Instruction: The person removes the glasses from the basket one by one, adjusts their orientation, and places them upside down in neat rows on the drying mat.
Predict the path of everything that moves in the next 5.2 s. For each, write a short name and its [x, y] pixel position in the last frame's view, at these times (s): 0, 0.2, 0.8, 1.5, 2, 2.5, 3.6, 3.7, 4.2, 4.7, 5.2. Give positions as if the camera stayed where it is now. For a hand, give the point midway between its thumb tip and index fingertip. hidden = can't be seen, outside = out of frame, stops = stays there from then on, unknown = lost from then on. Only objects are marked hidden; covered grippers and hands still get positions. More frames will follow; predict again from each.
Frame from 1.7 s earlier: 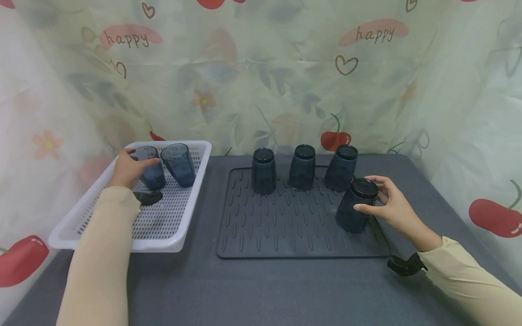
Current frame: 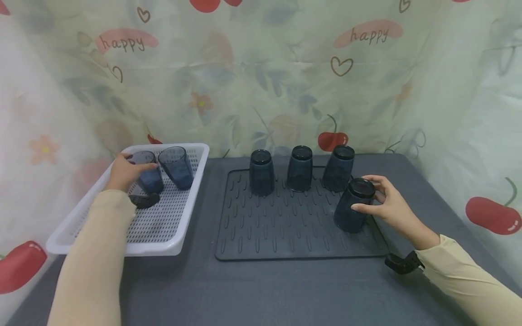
translucent dark blue glass: [148, 172] [147, 175] [143, 183] [142, 175] [146, 170] [160, 167] [233, 182] [240, 183] [264, 194] [272, 199] [275, 202]
left hand: [147, 158] [147, 161] [144, 169] [142, 157] [143, 153] [151, 155] [212, 177] [218, 179] [243, 188] [251, 193] [253, 195]
right hand: [354, 190] [354, 190] [355, 190] [354, 188] [359, 174] [365, 166] [331, 179] [326, 181] [305, 195] [295, 202] [292, 205]

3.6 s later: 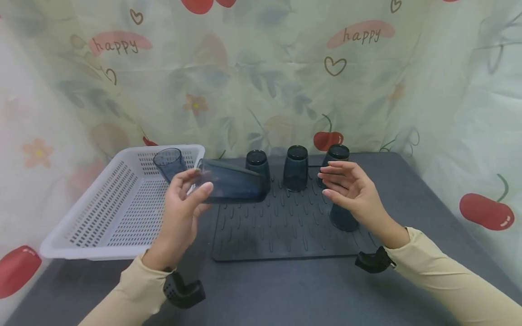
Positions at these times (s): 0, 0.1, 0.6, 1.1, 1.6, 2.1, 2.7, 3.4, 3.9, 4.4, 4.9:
translucent dark blue glass: [228, 183] [235, 184] [259, 194] [267, 200] [270, 202] [270, 203] [272, 206] [279, 208] [282, 211] [285, 216] [287, 220]
left hand: [206, 178] [212, 180] [238, 189] [246, 193] [248, 196] [249, 197] [251, 198] [256, 202] [262, 212] [269, 225] [272, 229]
right hand: [325, 178] [321, 181] [300, 195] [290, 201] [287, 204] [285, 205] [285, 208] [292, 210] [299, 204] [300, 200] [296, 201]

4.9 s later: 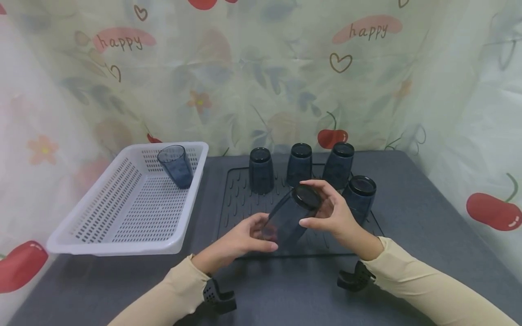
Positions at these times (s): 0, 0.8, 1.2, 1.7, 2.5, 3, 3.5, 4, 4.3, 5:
translucent dark blue glass: [290, 218] [294, 217] [298, 211] [303, 206] [305, 204] stops
left hand: [275, 227] [269, 235] [263, 237] [259, 238] [260, 239] stops
right hand: [300, 199] [300, 198] [303, 194] [306, 189] stops

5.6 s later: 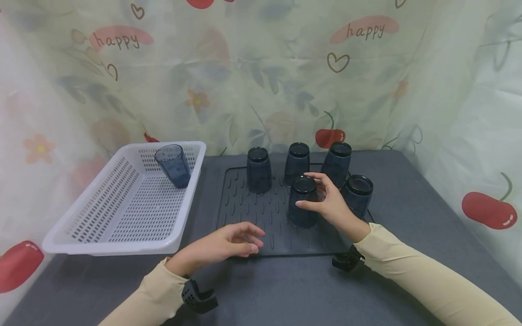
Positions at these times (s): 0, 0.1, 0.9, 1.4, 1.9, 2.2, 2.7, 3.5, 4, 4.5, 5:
left hand: [261, 238] [261, 238] [260, 235] [258, 225] [243, 201] [229, 179] [208, 153] [166, 133] [155, 133] [154, 138] [157, 140]

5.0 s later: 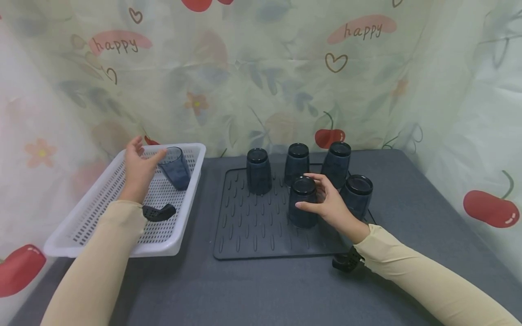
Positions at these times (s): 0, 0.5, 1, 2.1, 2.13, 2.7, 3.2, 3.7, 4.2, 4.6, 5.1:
left hand: [157, 142] [162, 145] [164, 147] [168, 152] [168, 152] [170, 155] [171, 157] [170, 158] stops

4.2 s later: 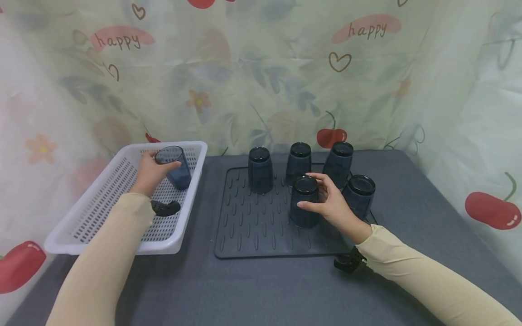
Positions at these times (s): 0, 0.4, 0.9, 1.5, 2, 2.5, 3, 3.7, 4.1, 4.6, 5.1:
translucent dark blue glass: [175, 168] [174, 169] [173, 169] [173, 170] [172, 170] [172, 170] [172, 171] [171, 172] [172, 174] [171, 172] [158, 156]

